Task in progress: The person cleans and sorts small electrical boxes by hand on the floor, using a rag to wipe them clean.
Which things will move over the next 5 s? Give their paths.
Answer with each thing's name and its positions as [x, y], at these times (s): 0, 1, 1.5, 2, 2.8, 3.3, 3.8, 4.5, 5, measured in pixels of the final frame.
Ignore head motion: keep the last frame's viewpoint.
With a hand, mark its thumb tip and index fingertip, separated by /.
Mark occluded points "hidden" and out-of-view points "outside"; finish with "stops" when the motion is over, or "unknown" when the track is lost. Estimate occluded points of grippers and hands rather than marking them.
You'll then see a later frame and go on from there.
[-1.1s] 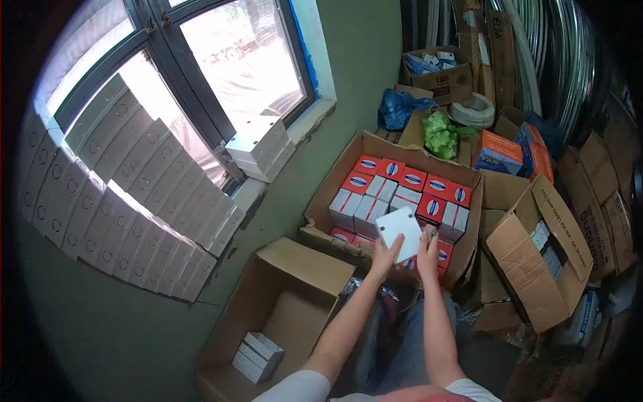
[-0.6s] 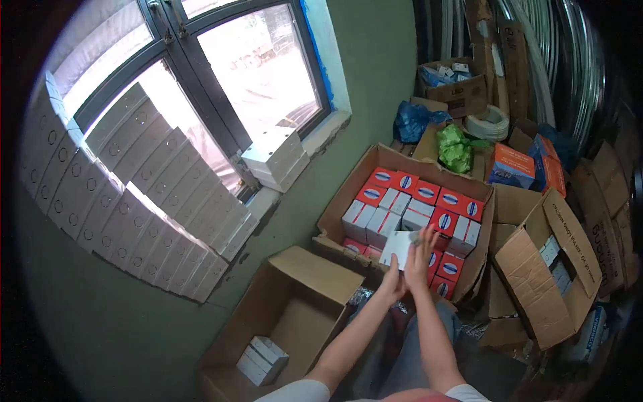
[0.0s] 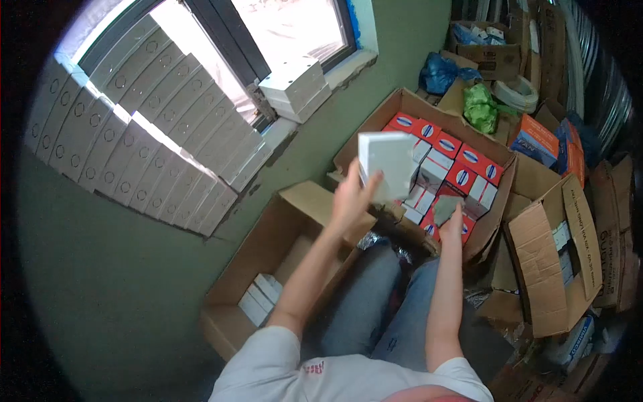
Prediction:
white electrical box: [387, 165] [418, 212] [407, 212] [420, 217] [424, 218] [430, 214] [423, 195] [429, 193] [421, 201]
gray-green rag: [446, 208] [448, 198] [427, 203] [440, 206] [438, 225] [432, 224] [431, 211] stops
left hand: [379, 175]/[364, 158] [402, 193]/[389, 182] [392, 196]/[389, 195] [409, 202]/[404, 196] [416, 207]/[411, 198] [421, 211]/[416, 199] [421, 212]/[409, 198] stops
right hand: [455, 200]/[445, 196] [437, 202]/[439, 197] [421, 213]/[422, 204] [437, 205]/[449, 197] [429, 229]/[436, 219] [429, 222]/[429, 213] [436, 200]/[430, 194] [429, 201]/[427, 200] [424, 210]/[427, 203]

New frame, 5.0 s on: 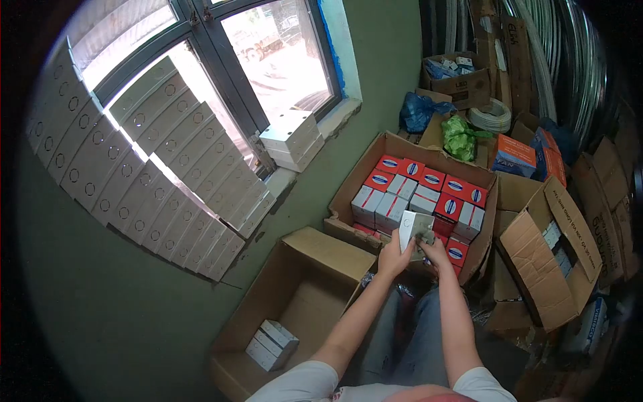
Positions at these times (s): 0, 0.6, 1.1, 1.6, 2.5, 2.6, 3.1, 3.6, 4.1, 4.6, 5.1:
white electrical box: [415, 230] [419, 232] [404, 224] [419, 225] [418, 227] [418, 227] [424, 225] [426, 226] [423, 224] [427, 228] [427, 228]
gray-green rag: [425, 238] [426, 249] [414, 243] [421, 247] [420, 251] [421, 249] [433, 239] [421, 253] [421, 257] [422, 258] [441, 237]
left hand: [413, 240]/[401, 232] [417, 244]/[405, 233] [406, 236]/[391, 227] [417, 243]/[405, 227] [416, 243]/[403, 227] [415, 242]/[402, 227] [420, 244]/[405, 230] [420, 246]/[407, 234] [425, 247]/[408, 238] [424, 248]/[410, 237] [414, 239]/[403, 232]
right hand: [418, 240]/[420, 234] [419, 249]/[417, 241] [411, 245]/[406, 248] [417, 245]/[415, 239] [411, 246]/[413, 241] [411, 246]/[412, 243] [426, 237]/[430, 236] [417, 245]/[411, 246] [424, 242]/[422, 238] [420, 244]/[415, 244] [437, 236]/[438, 230]

